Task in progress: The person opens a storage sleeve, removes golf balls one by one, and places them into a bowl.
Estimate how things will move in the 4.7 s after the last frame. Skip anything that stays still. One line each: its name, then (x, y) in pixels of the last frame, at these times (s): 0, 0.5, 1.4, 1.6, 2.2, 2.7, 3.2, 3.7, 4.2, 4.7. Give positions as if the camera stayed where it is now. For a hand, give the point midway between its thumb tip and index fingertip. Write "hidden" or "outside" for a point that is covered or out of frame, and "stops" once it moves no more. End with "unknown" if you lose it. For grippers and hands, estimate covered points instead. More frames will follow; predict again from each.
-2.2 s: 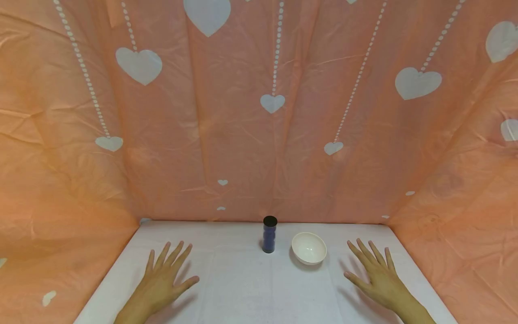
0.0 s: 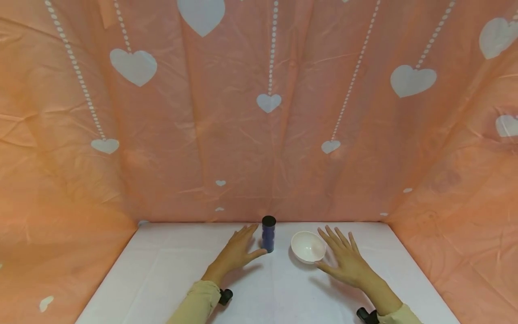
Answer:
clear plastic storage sleeve: (268, 237) (268, 237) (268, 237) (269, 238) (270, 237) (270, 242) (271, 249) (270, 253) (269, 258) (267, 259)
round black cap: (269, 221) (269, 221) (269, 221) (271, 222) (279, 226) (283, 232) (285, 241) (287, 246) (285, 250) (284, 253)
blue golf ball: (269, 229) (269, 229) (268, 229) (270, 230) (275, 233) (276, 237) (278, 244) (278, 250) (276, 255) (276, 256)
blue golf ball: (268, 238) (268, 238) (268, 237) (269, 238) (268, 239) (268, 244) (268, 250) (267, 255) (264, 260) (263, 261)
blue golf ball: (268, 246) (268, 246) (268, 248) (268, 250) (262, 245) (262, 249) (260, 255) (258, 261) (256, 266) (253, 266)
left hand: (259, 237) (265, 234) (268, 233) (269, 233) (272, 237) (273, 242) (272, 248) (271, 254) (269, 260) (268, 261)
right hand: (314, 247) (310, 245) (301, 241) (299, 240) (292, 238) (287, 236) (284, 239) (281, 247) (280, 252) (280, 255)

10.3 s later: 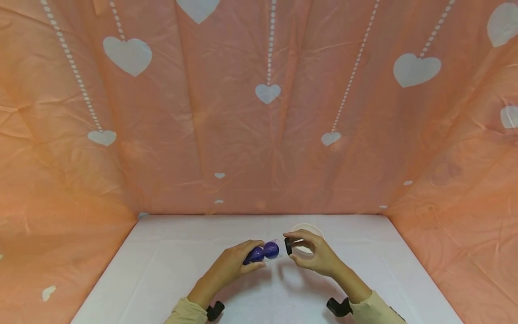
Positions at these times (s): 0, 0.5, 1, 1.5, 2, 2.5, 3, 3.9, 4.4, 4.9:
round black cap: (288, 246) (291, 253) (289, 272) (288, 281) (292, 284) stops
right hand: (284, 246) (288, 254) (287, 273) (285, 282) (290, 287) (287, 268) (281, 253) (275, 252) stops

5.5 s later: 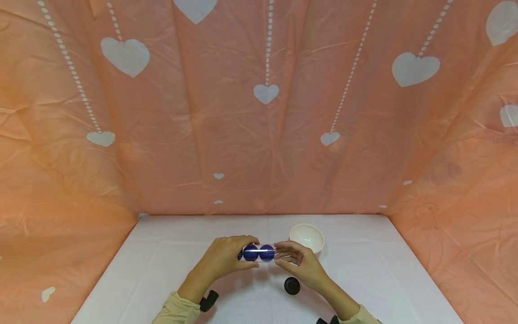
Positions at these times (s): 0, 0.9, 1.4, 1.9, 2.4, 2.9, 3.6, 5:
blue golf ball: (267, 253) (273, 253) (274, 253) (274, 252) (277, 251) (287, 246) (303, 239) (304, 243)
right hand: (273, 255) (272, 255) (273, 254) (274, 255) (276, 253) (286, 248) (301, 241) (295, 243)

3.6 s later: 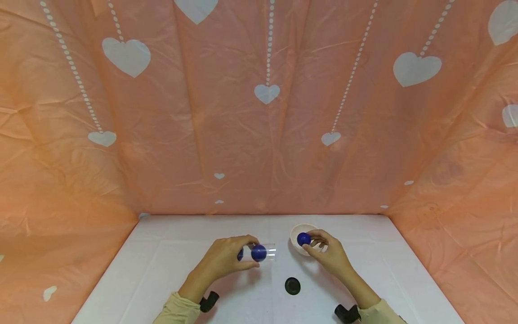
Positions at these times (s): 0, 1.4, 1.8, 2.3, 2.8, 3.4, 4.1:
blue golf ball: (259, 253) (260, 253) (261, 254) (262, 254) (262, 254) (262, 254) (270, 254)
blue golf ball: (240, 254) (242, 254) (243, 255) (243, 255) (244, 254) (247, 255) (254, 254)
right hand: (302, 241) (296, 243) (286, 250) (280, 254) (278, 255) stops

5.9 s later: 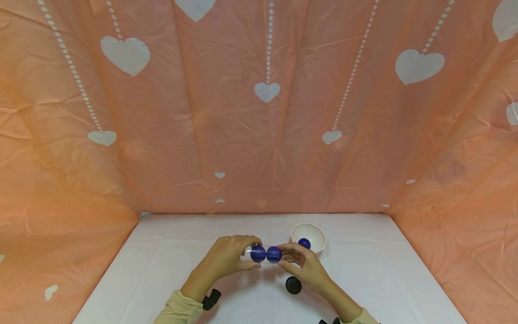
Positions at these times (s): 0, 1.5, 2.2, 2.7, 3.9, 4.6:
blue golf ball: (274, 254) (274, 255) (277, 255) (278, 254) (288, 247) (306, 235)
right hand: (276, 256) (275, 258) (275, 257) (277, 256) (287, 249) (303, 237)

